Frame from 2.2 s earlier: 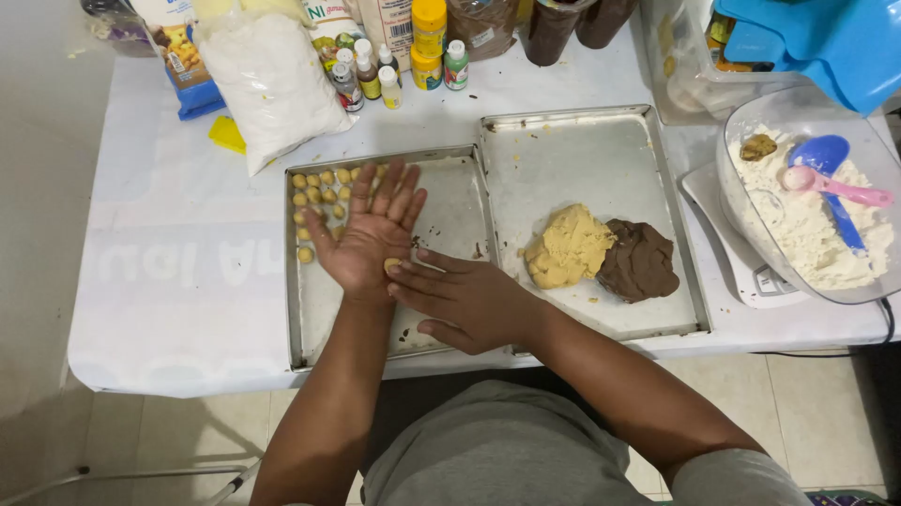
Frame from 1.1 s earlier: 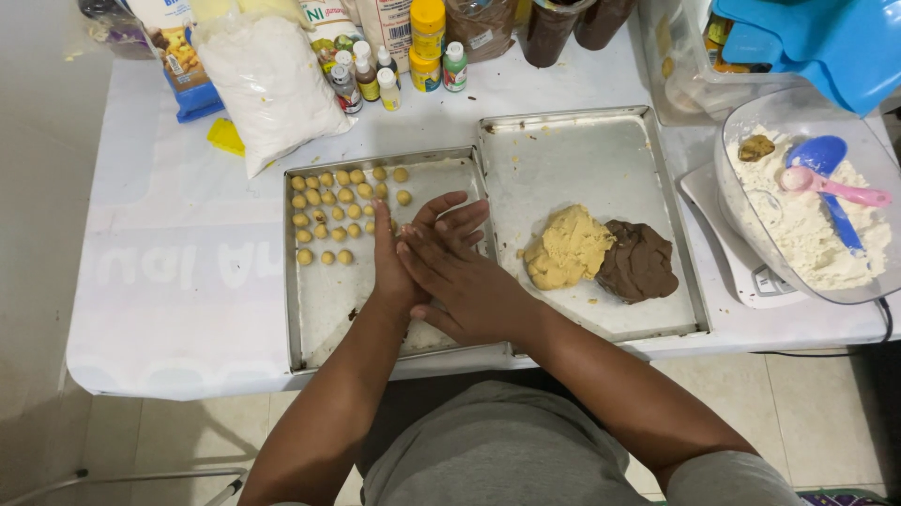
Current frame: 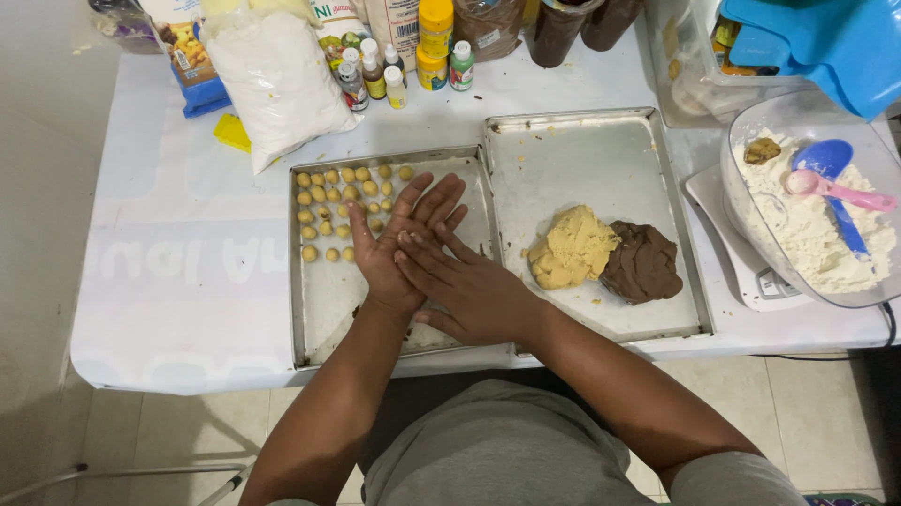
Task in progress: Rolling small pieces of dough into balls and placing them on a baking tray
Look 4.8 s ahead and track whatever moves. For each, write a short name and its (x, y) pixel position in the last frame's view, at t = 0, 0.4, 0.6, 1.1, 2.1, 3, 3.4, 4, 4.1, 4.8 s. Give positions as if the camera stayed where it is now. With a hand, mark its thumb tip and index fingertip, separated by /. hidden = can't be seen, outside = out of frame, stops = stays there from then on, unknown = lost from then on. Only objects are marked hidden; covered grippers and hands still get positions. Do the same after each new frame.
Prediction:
small yellow dough ball: hidden hidden hidden (430, 252) (466, 239) (464, 237) hidden hidden hidden hidden
left hand: (347, 207)/(427, 172) (388, 200)/(464, 187) (407, 198)/(480, 193) (358, 199)/(442, 171) (474, 228)/(479, 232) (465, 213)/(481, 226) (364, 190)/(435, 160) (328, 205)/(394, 154) (350, 201)/(421, 160) (346, 205)/(421, 159)
right hand: (411, 318)/(393, 260) (414, 304)/(406, 239) (415, 290)/(416, 223) (432, 256)/(419, 234) (450, 242)/(466, 219) (456, 242)/(461, 220) (437, 258)/(423, 221) (427, 299)/(403, 256) (420, 306)/(396, 257) (435, 269)/(419, 225)

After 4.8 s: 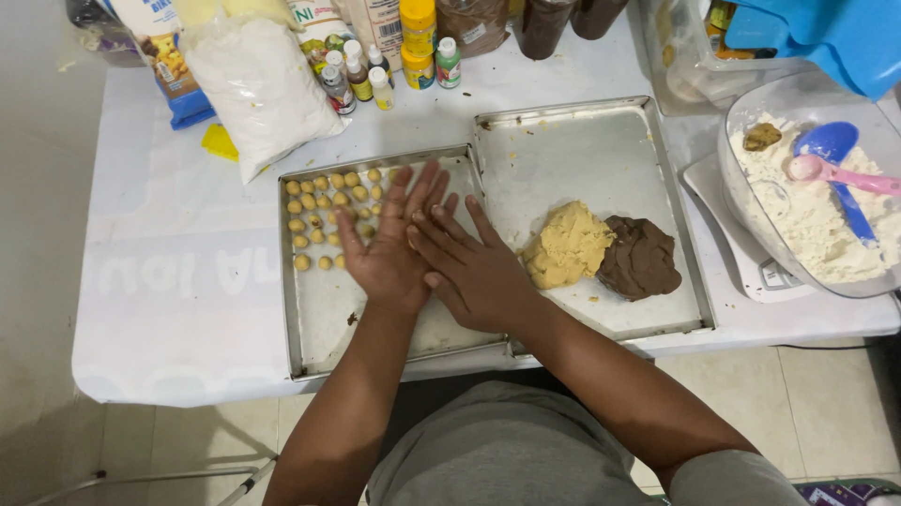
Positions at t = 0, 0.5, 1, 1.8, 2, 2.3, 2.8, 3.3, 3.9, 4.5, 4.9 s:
small yellow dough ball: hidden hidden (403, 247) (403, 269) (402, 265) hidden hidden hidden hidden hidden (385, 282)
left hand: (331, 216)/(405, 164) (341, 215)/(411, 170) (312, 220)/(373, 171) (334, 212)/(391, 179) (348, 206)/(407, 183) (385, 201)/(444, 193) (381, 203)/(428, 200) (422, 220)/(417, 215) (387, 271)/(416, 245) (388, 287)/(403, 253) (381, 300)/(393, 271)
right hand: (424, 276)/(406, 233) (419, 283)/(405, 230) (423, 279)/(403, 246) (423, 309)/(397, 290) (419, 317)/(393, 293) (417, 320)/(387, 278) (427, 281)/(406, 256) (445, 266)/(430, 271) (445, 262)/(435, 269) stops

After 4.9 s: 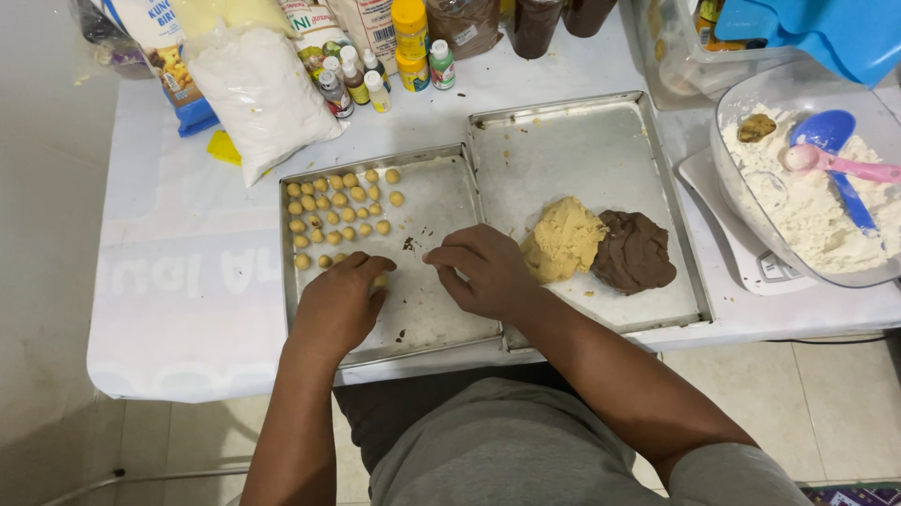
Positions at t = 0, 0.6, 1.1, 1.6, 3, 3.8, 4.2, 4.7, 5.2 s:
small yellow dough ball: (380, 280) (369, 267) (361, 255) (352, 242) hidden (356, 259) stops
left hand: (377, 297)/(389, 269) (372, 280)/(368, 268) (363, 254)/(349, 255) (350, 252)/(346, 237) (411, 243)/(403, 224) (460, 242)/(464, 233) (464, 246)/(466, 237) stops
right hand: (437, 255)/(429, 259) (440, 253)/(431, 257) (448, 245)/(436, 244) (457, 236)/(449, 226) (496, 229)/(495, 195) (547, 206)/(567, 198) (546, 203)/(568, 200) (552, 204)/(574, 193) (567, 209)/(572, 194)

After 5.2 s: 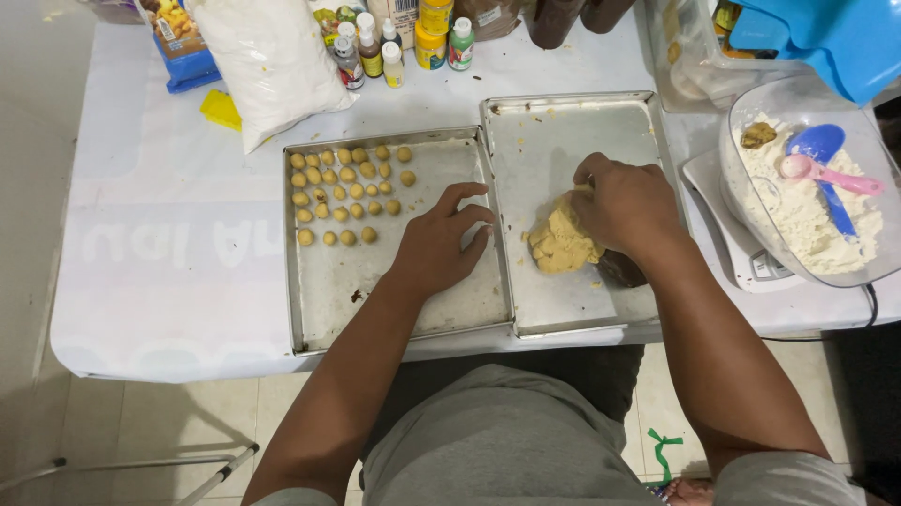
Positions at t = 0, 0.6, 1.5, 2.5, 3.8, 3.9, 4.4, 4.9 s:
small yellow dough ball: (581, 190) (511, 205) (487, 198) (525, 175) hidden hidden hidden hidden
left hand: (483, 231)/(487, 224) (498, 237)/(493, 202) (478, 215)/(484, 187) (473, 210)/(483, 194) (330, 178)/(398, 134) (327, 182)/(397, 131) (333, 183)/(367, 122) (336, 200)/(355, 122)
right hand: (580, 199)/(585, 185) (498, 209)/(509, 194) (483, 209)/(496, 193) (525, 178)/(516, 167) (388, 279)/(366, 224) (400, 252)/(386, 194) (406, 248)/(394, 200) (407, 258)/(391, 217)

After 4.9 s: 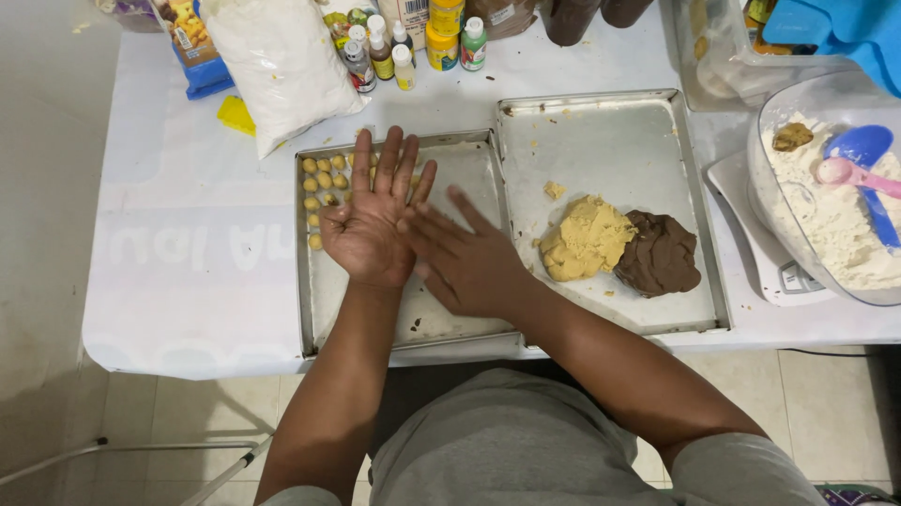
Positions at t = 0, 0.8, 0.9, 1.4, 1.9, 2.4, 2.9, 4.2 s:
small yellow dough ball: hidden (399, 223) (396, 227) (397, 230) (396, 229) (395, 229) (387, 243) hidden
left hand: (343, 210)/(364, 131) (336, 210)/(359, 131) (329, 211)/(350, 131) (338, 208)/(364, 131) (351, 195)/(394, 134) (301, 193)/(347, 130) (318, 190)/(368, 132) (306, 193)/(383, 131)
right hand: (413, 269)/(397, 228) (411, 265)/(396, 220) (413, 270)/(392, 229) (414, 274)/(391, 235) (411, 263)/(400, 212) (412, 270)/(394, 233) (410, 305)/(380, 272) (406, 287)/(382, 242)

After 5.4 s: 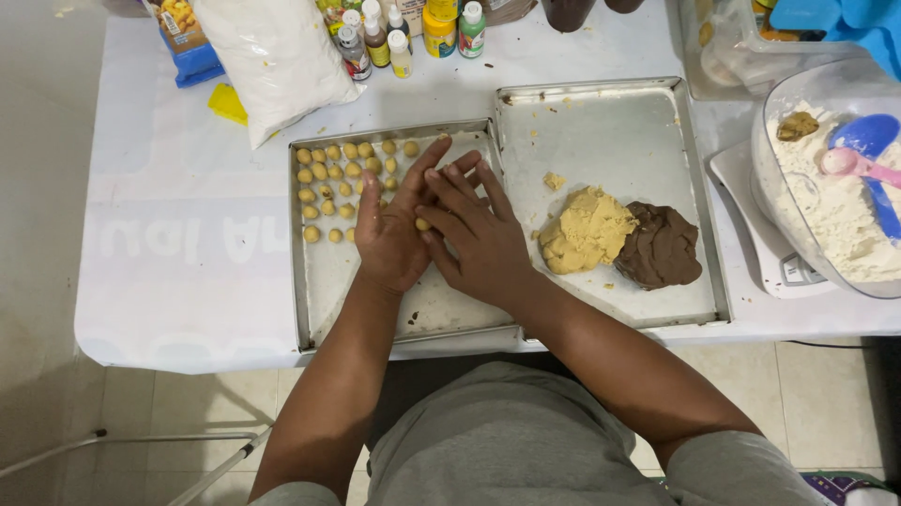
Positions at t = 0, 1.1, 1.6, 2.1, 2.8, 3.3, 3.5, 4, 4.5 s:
small yellow dough ball: (422, 224) (453, 207) (453, 204) (470, 195) (429, 210) (396, 248) (396, 248) hidden hidden
left hand: (363, 180)/(445, 142) (448, 184)/(459, 200) (448, 181)/(463, 204) (422, 173)/(368, 131) (285, 176)/(246, 163) (312, 176)/(272, 159) (335, 179)/(308, 160) (380, 188)/(375, 174) (325, 181)/(393, 141)
right hand: (420, 229)/(416, 206) (444, 218)/(452, 193) (445, 214)/(454, 188) (473, 205)/(470, 179) (430, 219)/(428, 199) (442, 228)/(435, 207) (515, 190)/(516, 144) (541, 186)/(542, 174) (407, 239)/(393, 216)

